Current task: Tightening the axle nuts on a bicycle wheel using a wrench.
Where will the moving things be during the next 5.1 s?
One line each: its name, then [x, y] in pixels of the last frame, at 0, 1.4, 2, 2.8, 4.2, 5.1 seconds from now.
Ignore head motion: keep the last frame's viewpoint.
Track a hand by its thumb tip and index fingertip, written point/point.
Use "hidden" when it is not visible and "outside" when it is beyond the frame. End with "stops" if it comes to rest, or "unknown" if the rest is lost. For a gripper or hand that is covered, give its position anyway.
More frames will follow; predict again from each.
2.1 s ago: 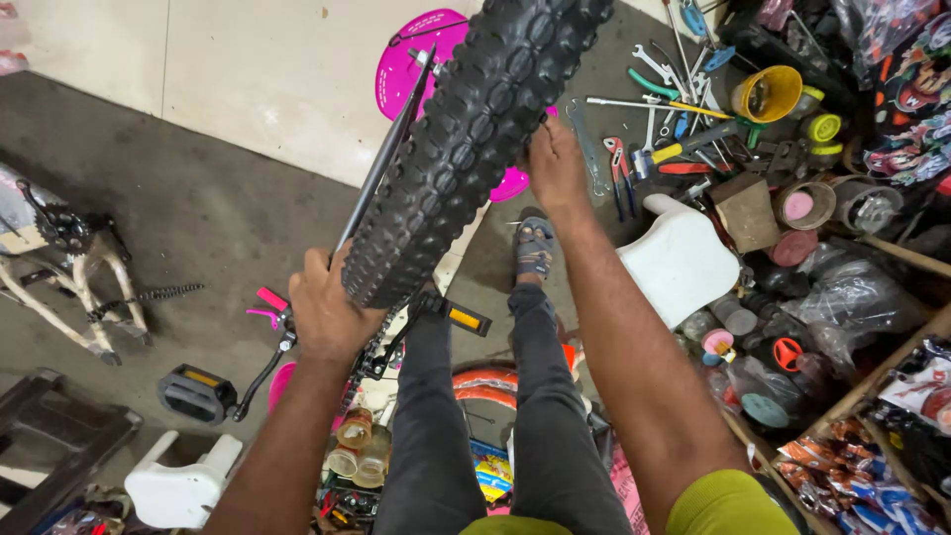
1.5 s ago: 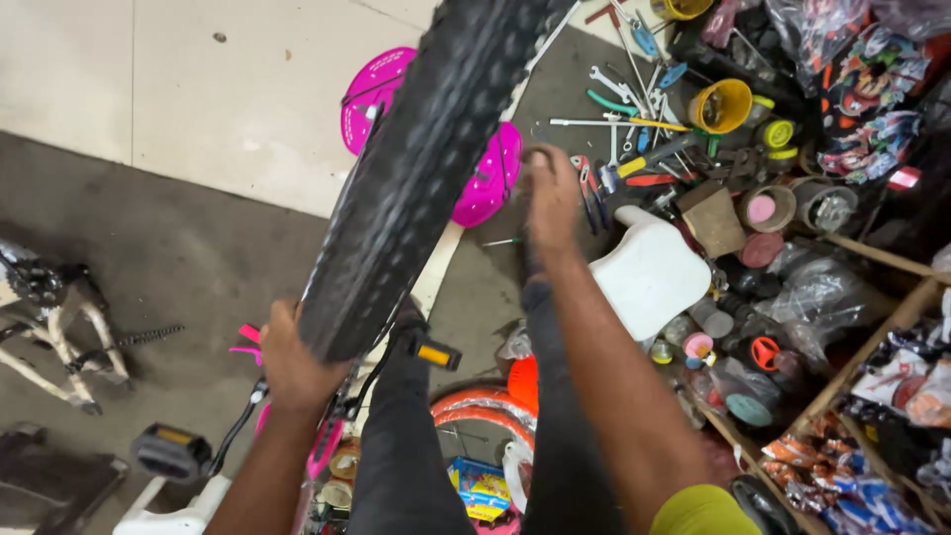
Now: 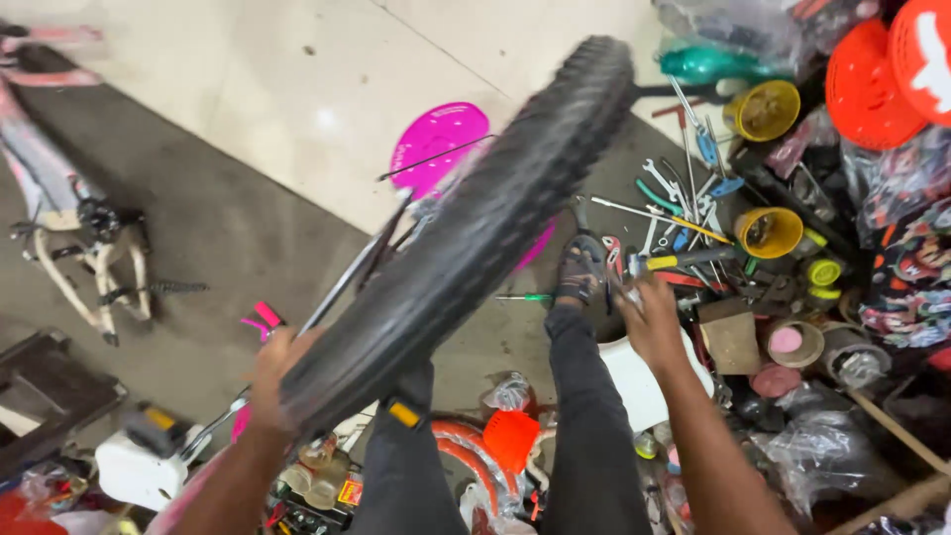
pink and black bicycle: [371, 334] [356, 348] [356, 349] [346, 353] [340, 364] [352, 362]
silver ring wrench: hidden [481, 425] [470, 419] [446, 416] [436, 389] [478, 394]
left hand: [333, 360]/[331, 331] [334, 370]/[316, 330] [335, 369]/[316, 328] [323, 378]/[309, 336] [323, 384]/[306, 342] [326, 375]/[316, 334]
right hand: [622, 302]/[628, 287] [466, 434]/[465, 421] [454, 406]/[453, 402] [425, 406]/[426, 404] [438, 359]/[432, 344] [577, 208]/[558, 214]

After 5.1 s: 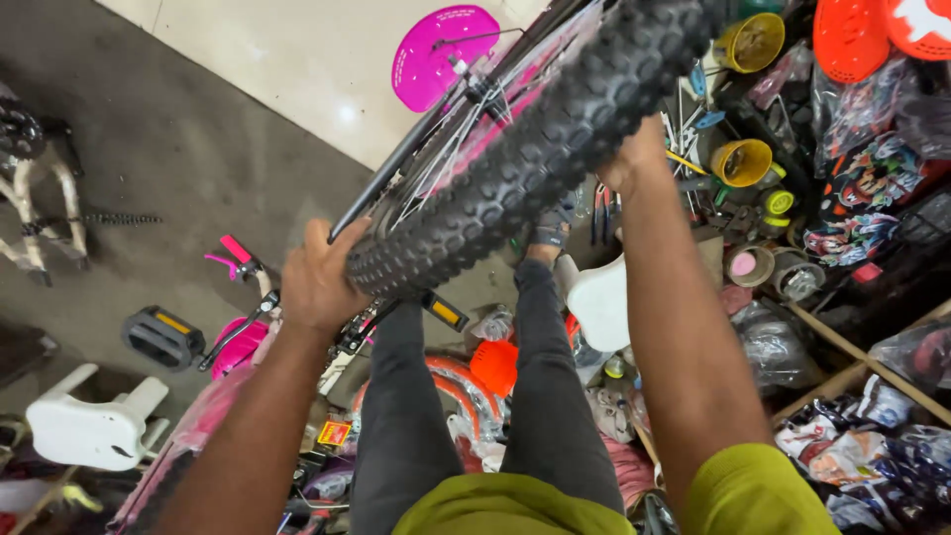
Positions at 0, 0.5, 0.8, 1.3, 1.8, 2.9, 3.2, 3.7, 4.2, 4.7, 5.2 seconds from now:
pink and black bicycle: [401, 250] [402, 247] [401, 243] [398, 238] [403, 238] [360, 278] [343, 285] [348, 287] [312, 284] [293, 264] [298, 259]
silver ring wrench: [544, 268] [570, 268] [524, 265] [677, 64] [519, 263] [626, 263] [685, 273] [859, 281] [573, 23] [434, 88] [421, 79]
left hand: [372, 267]/[364, 216] [378, 267]/[366, 214] [382, 268]/[367, 213] [377, 262]/[366, 213] [385, 257]/[371, 211] [358, 300]/[279, 246] [343, 321]/[285, 286] [345, 320]/[294, 287] [310, 322]/[274, 274] [277, 289]/[247, 243] [284, 287]/[252, 234]
right hand: [630, 80]/[610, 86] [545, 223]/[552, 213] [507, 229]/[515, 202] [649, 90]/[630, 90] [511, 220]/[510, 199] [598, 246]/[586, 239] [666, 262]/[657, 254] [816, 264]/[806, 275] [590, 57]/[592, 45] [452, 88]/[451, 74] [440, 57]/[430, 62]

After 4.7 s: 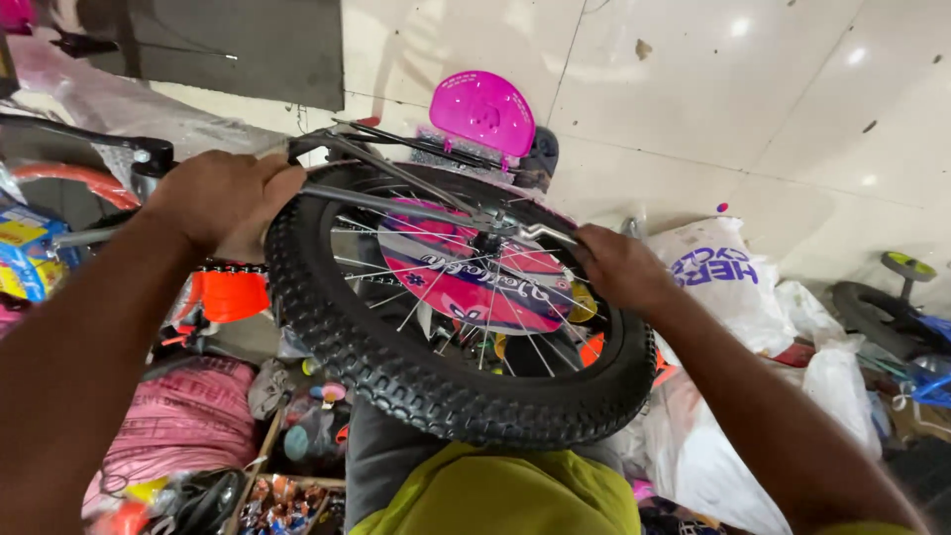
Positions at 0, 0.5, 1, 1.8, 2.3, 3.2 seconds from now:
silver ring wrench: [562, 236] [539, 208] [541, 207] [442, 171] [596, 228] [566, 192]
left hand: [287, 246]/[292, 181] [291, 246]/[306, 178] [288, 244]/[301, 178] [306, 247]/[308, 183] [298, 249]/[319, 186] [292, 224]/[314, 162]
right hand: [579, 253]/[578, 240] [566, 214]/[557, 209] [567, 220]/[561, 210] [368, 137]/[360, 133] [657, 225]/[660, 220] [581, 208]/[575, 186]

